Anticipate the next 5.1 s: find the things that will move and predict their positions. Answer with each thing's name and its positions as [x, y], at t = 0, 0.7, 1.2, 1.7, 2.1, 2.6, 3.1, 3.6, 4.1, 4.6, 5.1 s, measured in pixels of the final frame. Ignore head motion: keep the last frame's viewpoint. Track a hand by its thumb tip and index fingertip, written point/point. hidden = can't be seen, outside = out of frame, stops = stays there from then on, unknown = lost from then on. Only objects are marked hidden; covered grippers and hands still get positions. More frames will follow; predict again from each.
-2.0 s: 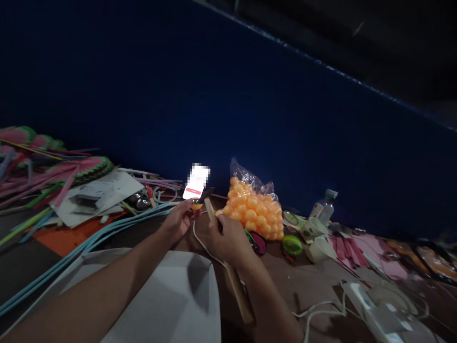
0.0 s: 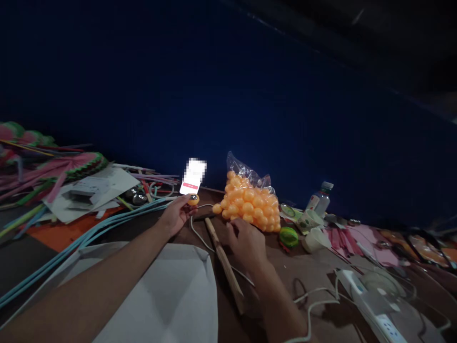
right hand: [230, 225]/[230, 228] [245, 222]/[247, 227] [258, 228]/[257, 232] unknown

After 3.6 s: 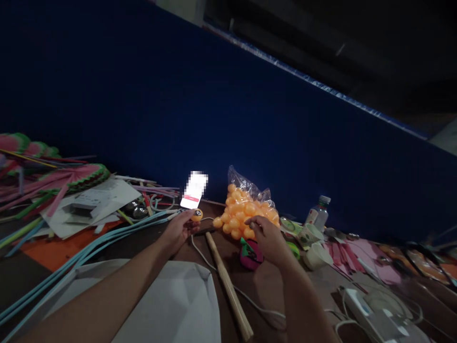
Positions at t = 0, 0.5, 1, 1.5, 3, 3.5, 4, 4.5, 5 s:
left hand: [195, 211]/[196, 211] [193, 211]/[196, 211] [192, 212]/[196, 211] [193, 211]/[195, 211] [199, 215]/[205, 212] stops
right hand: [254, 224]/[246, 224] [216, 218]/[215, 219] [212, 222]/[212, 220] stops

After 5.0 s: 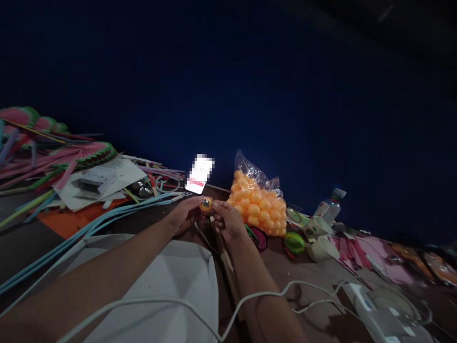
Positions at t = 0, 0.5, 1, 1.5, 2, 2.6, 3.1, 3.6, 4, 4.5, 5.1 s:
wooden-handled hammer: [228, 267] [228, 267] [228, 267] [228, 267] [228, 267] [228, 267] [228, 267] [226, 262] [230, 256] [228, 248] [223, 242]
small orange plastic piece with metal fitting: [206, 205] [206, 204] [206, 205] [206, 205] [205, 206] [207, 205] [206, 205] [198, 197] [194, 196] [194, 195] [199, 198]
left hand: [203, 200]/[210, 199] [204, 200]/[210, 199] [205, 201]/[211, 199] [205, 201]/[211, 199] [204, 201]/[210, 199] [204, 201]/[211, 198] [205, 200]/[211, 198] [195, 193]/[199, 193] [192, 191]/[195, 191] [191, 191]/[195, 193] [196, 192]/[198, 194]
right hand: [214, 204]/[214, 205] [214, 204]/[214, 204] [213, 204]/[213, 206] [212, 204]/[214, 206] [211, 203]/[214, 207] [211, 203]/[214, 207] [210, 203]/[214, 207] [213, 238]/[220, 231] [215, 228]/[220, 229] [214, 209]/[213, 215] [214, 208]/[214, 214]

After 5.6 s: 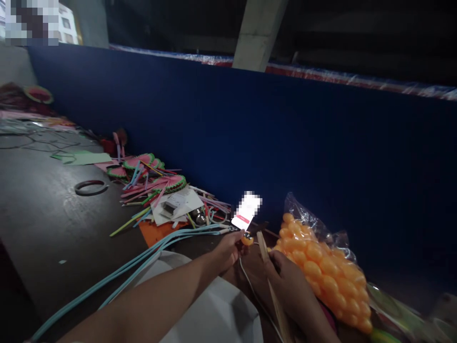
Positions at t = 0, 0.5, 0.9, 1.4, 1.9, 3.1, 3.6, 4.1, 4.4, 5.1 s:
wooden-handled hammer: [275, 293] [277, 295] [274, 296] [284, 314] [284, 318] [291, 320] [288, 320] [287, 322] [286, 321] [269, 326]
right hand: [264, 255]/[263, 261] [266, 256]/[264, 262] [265, 256]/[265, 265] [267, 255]/[266, 263] [265, 253]/[264, 263] [272, 257]/[272, 265] [266, 256]/[266, 266] [264, 255]/[266, 267] [266, 260]/[268, 267] [258, 283]/[260, 272]

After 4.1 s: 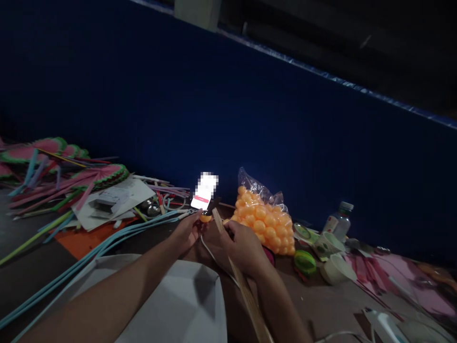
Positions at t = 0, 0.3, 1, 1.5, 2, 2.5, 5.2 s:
wooden-handled hammer: [237, 272] [238, 272] [229, 279] stops
right hand: [218, 227]/[222, 236] [221, 230]/[224, 236] [219, 251]/[220, 241] [247, 237]/[250, 242] [267, 256]/[264, 262] [265, 259]/[264, 261] [267, 258]/[264, 256]

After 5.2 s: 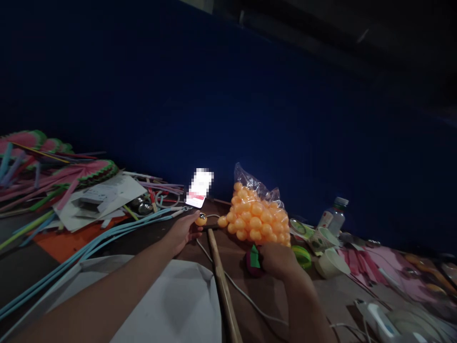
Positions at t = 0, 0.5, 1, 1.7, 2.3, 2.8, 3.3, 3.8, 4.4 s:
left hand: [200, 212]/[202, 217] [200, 212]/[202, 217] [200, 212]/[202, 217] [198, 211]/[202, 215] [198, 209]/[203, 210] [203, 212]/[207, 210] [205, 213]/[211, 213] stops

